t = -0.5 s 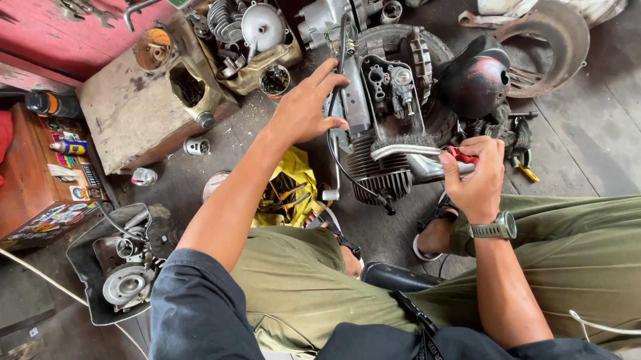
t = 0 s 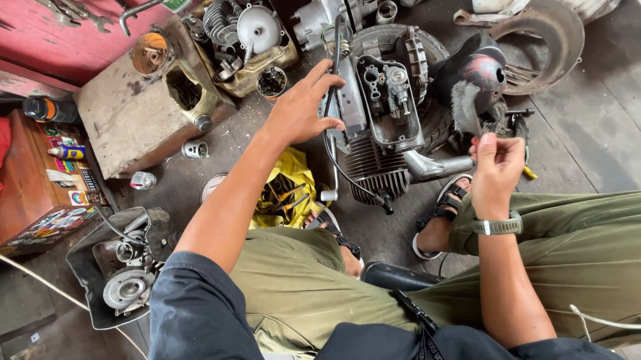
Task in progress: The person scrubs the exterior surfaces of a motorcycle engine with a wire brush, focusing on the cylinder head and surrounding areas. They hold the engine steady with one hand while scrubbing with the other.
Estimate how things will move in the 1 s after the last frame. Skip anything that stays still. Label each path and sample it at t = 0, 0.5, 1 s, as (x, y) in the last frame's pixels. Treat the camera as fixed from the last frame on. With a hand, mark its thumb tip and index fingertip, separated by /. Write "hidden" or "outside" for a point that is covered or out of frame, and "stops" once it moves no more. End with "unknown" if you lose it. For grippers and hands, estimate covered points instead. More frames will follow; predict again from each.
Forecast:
wire brush with red handle: (475, 124) (428, 140) (435, 138)
right hand: (490, 134)/(490, 143) (446, 148)/(449, 153) (453, 143)/(456, 148)

